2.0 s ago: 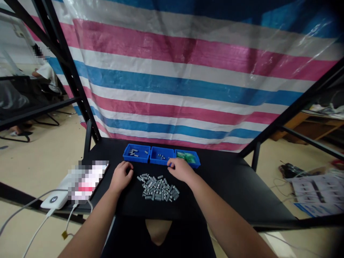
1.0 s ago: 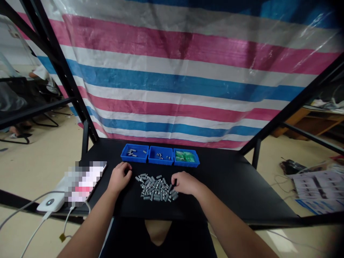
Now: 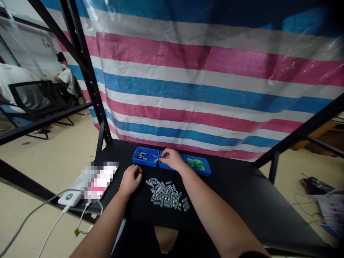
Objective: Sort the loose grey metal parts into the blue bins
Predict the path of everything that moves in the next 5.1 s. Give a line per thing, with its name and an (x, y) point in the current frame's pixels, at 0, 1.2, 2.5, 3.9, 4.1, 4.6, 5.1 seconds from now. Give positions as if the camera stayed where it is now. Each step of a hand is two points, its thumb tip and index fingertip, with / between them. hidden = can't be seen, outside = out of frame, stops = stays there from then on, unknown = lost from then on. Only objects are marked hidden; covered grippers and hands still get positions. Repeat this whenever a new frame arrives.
grey metal cylinder: hidden (185, 208) (185, 208) (193, 198) (192, 196) (169, 170) hidden
grey metal cylinder: hidden (152, 184) (153, 180) (147, 156) hidden hidden hidden
left hand: (139, 175)/(141, 174) (147, 186)/(147, 187) (151, 181)/(153, 176) (150, 157)/(149, 157) (148, 170)/(147, 170) (144, 192)/(145, 192) (146, 192)/(147, 193)
right hand: (161, 161)/(162, 159) (190, 194)/(188, 192) (182, 185)/(184, 186) (195, 201)/(194, 201) (193, 199)/(190, 197) (164, 172)/(169, 170) (185, 196)/(180, 191)

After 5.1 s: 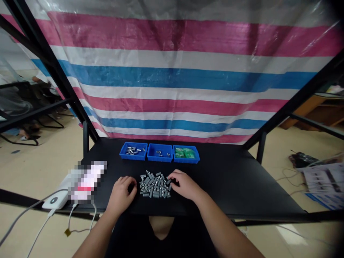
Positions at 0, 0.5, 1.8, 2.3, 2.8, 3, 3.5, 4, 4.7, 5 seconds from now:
short grey metal cylinder: hidden hidden (175, 202) (175, 202) (175, 202) (175, 202) (167, 168) hidden hidden hidden
short grey metal cylinder: hidden hidden hidden hidden hidden hidden hidden hidden (164, 179) (166, 164)
right hand: (174, 184)/(168, 181) (175, 186)/(172, 183) (171, 184)/(169, 185) (171, 192)/(166, 190) (167, 171)/(169, 167) (175, 191)/(177, 187) (169, 172)/(167, 171) (171, 179)/(166, 180) (167, 182)/(164, 182) (167, 166)/(165, 165)

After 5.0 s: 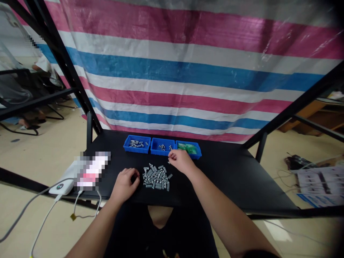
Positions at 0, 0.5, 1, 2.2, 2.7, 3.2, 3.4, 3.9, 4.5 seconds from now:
grey metal cylinder: (168, 186) (168, 186) (168, 186) (172, 189) (160, 160) hidden hidden hidden hidden
grey metal cylinder: (170, 176) (170, 176) (170, 176) (170, 176) (170, 176) (167, 176) (148, 145) hidden hidden
right hand: (171, 160)/(169, 159) (171, 167)/(169, 168) (173, 179)/(168, 181) (174, 198)/(173, 193) (164, 163)/(160, 163) (172, 181)/(169, 179) (156, 157)/(154, 150) (170, 182)/(167, 181) (169, 186)/(166, 185)

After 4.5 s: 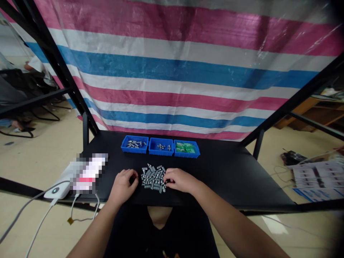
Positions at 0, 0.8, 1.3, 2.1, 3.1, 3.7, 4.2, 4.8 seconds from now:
short grey metal cylinder: (166, 182) (164, 159) (164, 159) hidden hidden hidden hidden hidden
short grey metal cylinder: hidden hidden hidden hidden (164, 186) (164, 185) (167, 160) hidden
right hand: (167, 185)/(165, 184) (170, 183)/(168, 181) (171, 188)/(169, 187) (169, 168)/(167, 170) (166, 180)/(165, 180) (166, 190)/(165, 187) (167, 166)/(165, 161) (167, 184)/(165, 185)

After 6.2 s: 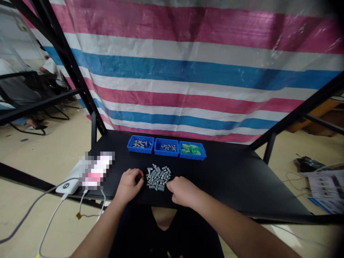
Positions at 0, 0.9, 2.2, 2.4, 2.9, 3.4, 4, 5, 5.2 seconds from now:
grey metal cylinder: hidden hidden hidden (148, 169) (145, 167) (141, 156) hidden hidden hidden
left hand: (141, 178)/(143, 178) (141, 178)/(142, 178) (142, 177)/(144, 176) (143, 172)/(146, 168) (143, 169)/(145, 167) (141, 160)/(142, 157) (149, 170)/(149, 171) (148, 176)/(152, 178) (148, 173)/(151, 175)
right hand: (177, 197)/(175, 197) (170, 169)/(169, 168) (177, 171)/(175, 170) (180, 169)/(179, 170) (186, 165)/(185, 166) stops

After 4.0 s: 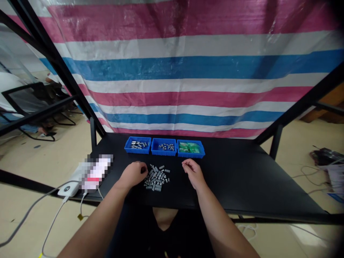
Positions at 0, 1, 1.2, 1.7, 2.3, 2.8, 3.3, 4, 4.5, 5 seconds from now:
short grey metal cylinder: hidden (147, 176) (147, 174) (147, 158) hidden hidden hidden hidden hidden hidden
short grey metal cylinder: hidden hidden hidden hidden (146, 178) (151, 147) hidden hidden hidden hidden
grey metal cylinder: hidden hidden hidden hidden hidden hidden hidden (149, 164) (149, 159) (152, 147)
left hand: (146, 171)/(146, 172) (144, 177)/(148, 178) (144, 174)/(147, 175) (145, 160)/(147, 160) (143, 180)/(146, 179) (151, 153)/(153, 144) (144, 172)/(146, 171) (149, 165)/(150, 166) (147, 160)/(150, 158) (153, 150)/(157, 142)

